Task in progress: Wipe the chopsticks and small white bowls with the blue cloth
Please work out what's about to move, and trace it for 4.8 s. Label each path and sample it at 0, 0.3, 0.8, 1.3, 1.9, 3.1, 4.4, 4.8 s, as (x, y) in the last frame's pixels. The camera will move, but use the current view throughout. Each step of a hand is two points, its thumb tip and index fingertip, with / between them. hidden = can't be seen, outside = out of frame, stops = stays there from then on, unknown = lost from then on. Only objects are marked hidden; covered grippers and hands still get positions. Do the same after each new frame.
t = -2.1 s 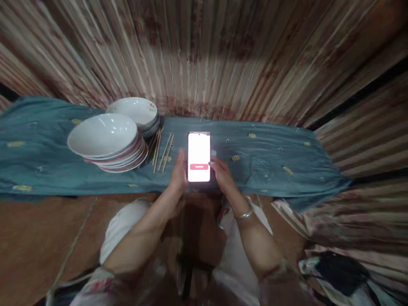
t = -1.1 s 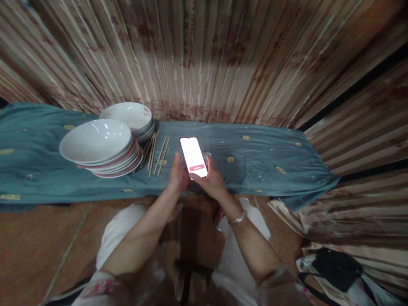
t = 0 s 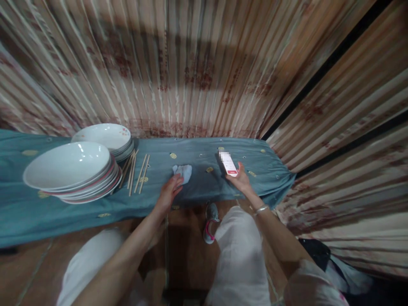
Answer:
black smartphone: (228, 164) (249, 166) (259, 167) stops
small blue cloth: (183, 173) (183, 173) (183, 173) (183, 173) (183, 173) (172, 170) (179, 160) (172, 160)
pair of wooden chopsticks: (142, 173) (142, 173) (142, 173) (142, 173) (142, 173) (143, 171) (175, 162) (176, 166)
left hand: (177, 175)/(181, 175) (177, 177)/(181, 177) (182, 178)/(183, 178) (184, 178)/(184, 177) (181, 182)/(182, 182) (143, 188)/(144, 181) (174, 174)/(172, 175) (175, 177)/(175, 183)
right hand: (226, 176)/(239, 162) (245, 176)/(260, 166) (254, 176)/(270, 167) (257, 176)/(271, 170) (243, 172)/(252, 162) (170, 182)/(176, 170) (182, 168)/(181, 171) (176, 173)/(174, 177)

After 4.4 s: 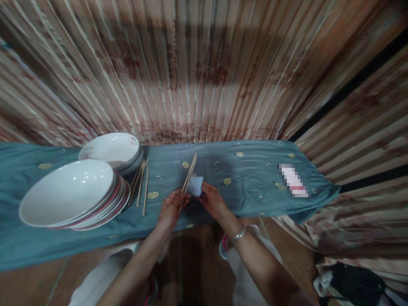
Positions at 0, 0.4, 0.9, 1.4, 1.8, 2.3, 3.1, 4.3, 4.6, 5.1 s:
small blue cloth: (196, 185) (188, 192) (191, 191) (193, 191) (205, 179) (208, 176) (193, 189) (193, 188) (191, 188) (197, 178)
pair of wooden chopsticks: (189, 176) (190, 181) (191, 183) (194, 185) (200, 193) (200, 195) (193, 186) (193, 189) (190, 190) (193, 200)
left hand: (188, 193)/(186, 192) (190, 196)/(189, 201) (190, 196)/(191, 200) (193, 198)/(193, 205) (200, 204)/(201, 208) (198, 203)/(201, 209) (192, 196)/(193, 207) (194, 199)/(195, 204) (193, 202)/(195, 207) (197, 210)/(199, 216)
right hand: (198, 184)/(196, 186) (190, 192)/(188, 195) (191, 190)/(190, 194) (192, 189)/(191, 194) (205, 176)/(203, 178) (209, 172)/(206, 174) (192, 187)/(191, 190) (191, 186)/(191, 189) (190, 185)/(188, 187) (197, 174)/(196, 176)

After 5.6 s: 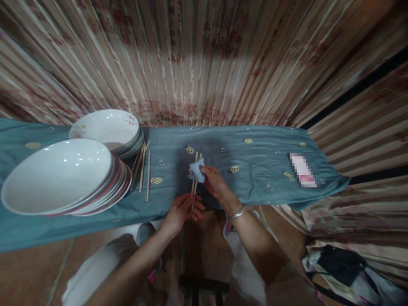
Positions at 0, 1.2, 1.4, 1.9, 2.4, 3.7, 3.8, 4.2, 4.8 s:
small blue cloth: (197, 171) (200, 166) (201, 165) (194, 172) (189, 179) (208, 163) (208, 163) (202, 169) (192, 180)
pair of wooden chopsticks: (195, 182) (199, 189) (200, 189) (193, 183) (188, 178) (203, 187) (203, 187) (198, 184) (191, 178)
left hand: (198, 194)/(200, 200) (202, 198)/(205, 206) (203, 199)/(206, 206) (197, 192)/(200, 199) (192, 187)/(192, 194) (205, 200)/(208, 208) (205, 200)/(209, 208) (201, 196)/(204, 204) (194, 188)/(195, 197)
right hand: (197, 166)/(194, 169) (201, 162)/(198, 165) (202, 161)/(200, 163) (194, 169)/(191, 171) (188, 176)/(188, 183) (208, 159)/(203, 161) (208, 158)/(204, 161) (202, 165)/(199, 168) (191, 177)/(189, 183)

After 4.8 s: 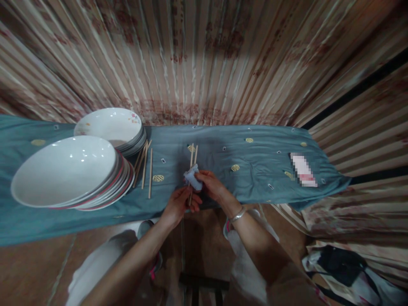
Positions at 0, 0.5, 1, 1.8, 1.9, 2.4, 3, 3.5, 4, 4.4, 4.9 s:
small blue cloth: (193, 178) (195, 175) (210, 162) (196, 175) (195, 176) (201, 174) (199, 194) (205, 193) (223, 172) (204, 169) (199, 178)
pair of wooden chopsticks: (193, 175) (194, 174) (205, 183) (195, 176) (194, 175) (200, 168) (195, 188) (188, 184) (185, 167) (190, 171) (197, 180)
left hand: (195, 185)/(196, 194) (198, 187)/(198, 191) (207, 197)/(206, 203) (199, 187)/(200, 192) (198, 186)/(198, 191) (194, 182)/(195, 186) (181, 179)/(189, 173) (178, 179)/(185, 177) (171, 176)/(176, 174) (195, 183)/(195, 182) (202, 189)/(202, 193)
right hand: (192, 175)/(191, 180) (194, 173)/(191, 176) (210, 158)/(208, 161) (195, 172)/(193, 176) (194, 174)/(192, 178) (199, 173)/(196, 173) (194, 190)/(192, 195) (201, 192)/(198, 195) (223, 172)/(219, 174) (206, 170)/(202, 169) (198, 177)/(193, 177)

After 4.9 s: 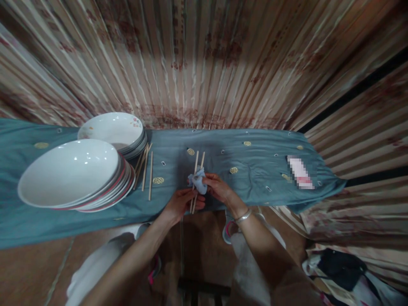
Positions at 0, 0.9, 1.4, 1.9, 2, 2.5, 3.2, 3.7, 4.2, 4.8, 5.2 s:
small blue cloth: (198, 180) (210, 171) (204, 177) (200, 183) (200, 182) (204, 177) (201, 181) (204, 178) (215, 168) (206, 177) (199, 184)
pair of wooden chopsticks: (196, 182) (204, 195) (200, 190) (198, 184) (198, 183) (201, 184) (198, 185) (201, 186) (207, 193) (202, 187) (198, 183)
left hand: (202, 191)/(201, 194) (209, 199)/(211, 204) (204, 194)/(207, 200) (202, 191)/(202, 197) (203, 192)/(203, 196) (204, 194)/(207, 200) (202, 193)/(204, 198) (205, 196)/(206, 201) (209, 202)/(211, 207) (205, 196)/(207, 202) (201, 192)/(202, 198)
right hand: (198, 179)/(193, 179) (209, 167)/(206, 169) (202, 174)/(199, 176) (197, 180)/(194, 182) (198, 180)/(195, 181) (202, 174)/(199, 173) (198, 179)/(195, 180) (201, 175)/(198, 175) (214, 163)/(212, 167) (205, 172)/(200, 174) (197, 181)/(194, 184)

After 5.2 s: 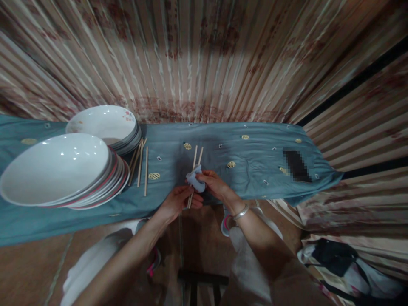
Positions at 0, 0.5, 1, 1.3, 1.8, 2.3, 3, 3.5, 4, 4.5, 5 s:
small blue cloth: (196, 178) (203, 171) (211, 164) (209, 165) (199, 175) (202, 176) (195, 194) (194, 199) (208, 198) (203, 190) (212, 189)
pair of wooden chopsticks: (194, 178) (199, 183) (203, 188) (202, 186) (197, 177) (201, 174) (192, 193) (182, 184) (167, 168) (176, 165) (196, 176)
left hand: (198, 187)/(199, 193) (202, 192)/(205, 198) (206, 195)/(208, 203) (205, 194)/(207, 201) (201, 186)/(201, 193) (190, 176)/(191, 179) (190, 177)/(192, 177) (181, 170)/(179, 169) (161, 161)/(160, 161) (180, 166)/(181, 167) (195, 184)/(204, 179)
right hand: (193, 176)/(191, 179) (201, 167)/(198, 168) (210, 160)/(207, 163) (209, 160)/(205, 163) (196, 172)/(193, 175) (199, 173)/(196, 174) (190, 191)/(189, 197) (189, 196)/(189, 204) (202, 198)/(201, 203) (197, 181)/(193, 189) (199, 175)/(197, 174)

